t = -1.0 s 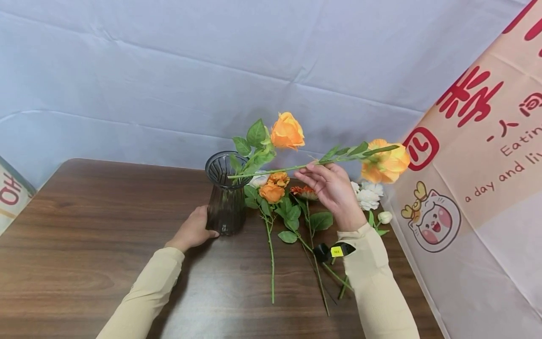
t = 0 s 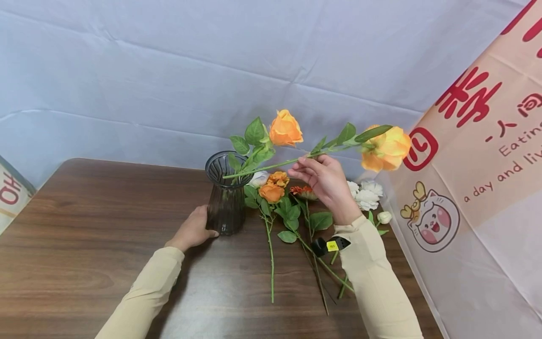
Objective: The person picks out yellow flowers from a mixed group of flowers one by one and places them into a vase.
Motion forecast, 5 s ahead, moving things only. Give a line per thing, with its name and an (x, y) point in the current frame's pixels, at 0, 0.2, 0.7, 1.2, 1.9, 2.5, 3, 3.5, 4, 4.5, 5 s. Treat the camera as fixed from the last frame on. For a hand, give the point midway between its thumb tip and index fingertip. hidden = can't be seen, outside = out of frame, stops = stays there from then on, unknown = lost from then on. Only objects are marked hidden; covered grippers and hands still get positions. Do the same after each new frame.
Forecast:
large yellow-orange rose: (339, 148) (337, 145) (333, 145) (330, 140) (322, 136) (315, 132) (304, 133) (295, 136) (288, 140) (282, 141) (281, 141)
right hand: (306, 159) (304, 158) (300, 158) (294, 157) (286, 158) (281, 159) (275, 163) (269, 168) (264, 172) stops

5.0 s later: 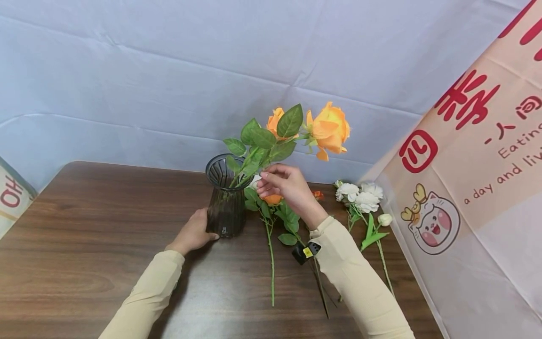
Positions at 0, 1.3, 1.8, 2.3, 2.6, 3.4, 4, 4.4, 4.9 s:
dark orange sunflower: (316, 268) (316, 268) (316, 268) (316, 268) (316, 268) (316, 268) (316, 268) (312, 237) (311, 237)
right hand: (266, 175) (290, 191) (300, 205) (309, 214) (315, 218) (323, 232) (318, 239) stops

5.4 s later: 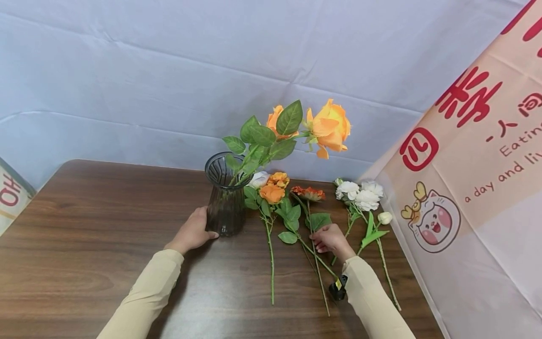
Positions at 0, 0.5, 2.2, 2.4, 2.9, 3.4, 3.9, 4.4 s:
dark orange sunflower: (312, 235) (312, 235) (312, 232) (313, 231) (314, 230) (315, 228) (315, 224) (315, 220)
right hand: (317, 238) (317, 239) (318, 235) (318, 234) (320, 233) (320, 231) (318, 228) (318, 224)

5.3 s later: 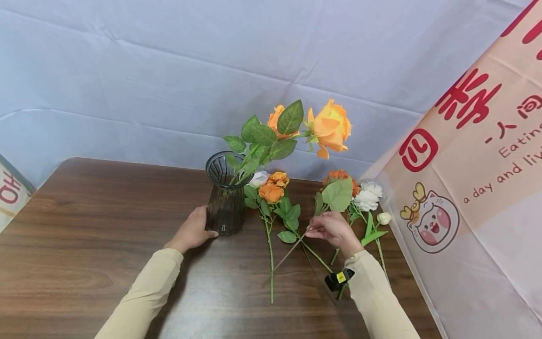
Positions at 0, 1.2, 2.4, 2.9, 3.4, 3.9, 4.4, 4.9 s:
dark orange sunflower: (320, 215) (320, 213) (321, 202) (323, 194) (326, 190) (328, 182) (329, 175) (329, 167)
right hand: (316, 223) (317, 218) (318, 206) (319, 199) (322, 195) (322, 187) (323, 179) (323, 168)

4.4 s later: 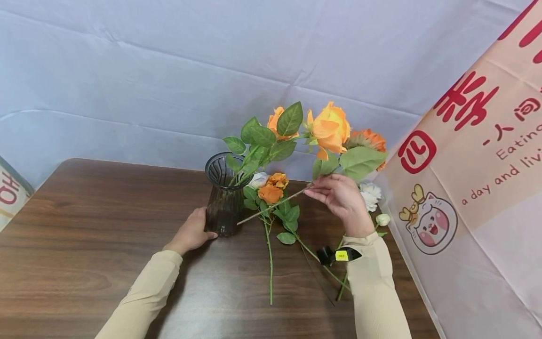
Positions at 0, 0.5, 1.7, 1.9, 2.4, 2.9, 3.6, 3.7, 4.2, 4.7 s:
dark orange sunflower: (328, 176) (328, 169) (330, 156) (330, 156) (327, 153) (325, 151) (323, 147) (323, 146) (319, 145) (316, 144)
right hand: (322, 180) (322, 169) (325, 153) (324, 155) (316, 156) (312, 158) (307, 155) (306, 154) (302, 150) (299, 150)

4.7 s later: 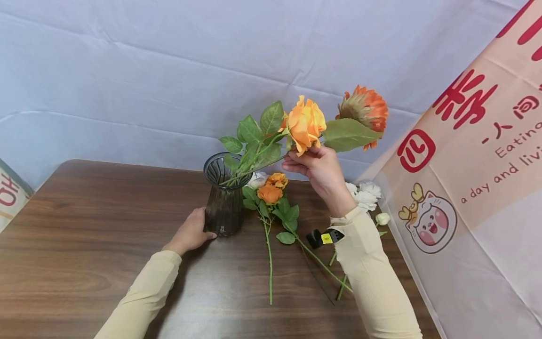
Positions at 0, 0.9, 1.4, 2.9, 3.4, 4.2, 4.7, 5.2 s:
dark orange sunflower: (313, 143) (309, 143) (303, 143) (283, 143) (277, 147) (271, 154) stops
right hand: (297, 150) (289, 154) (284, 156) (269, 165) (265, 168) (263, 174) (265, 176) (273, 181)

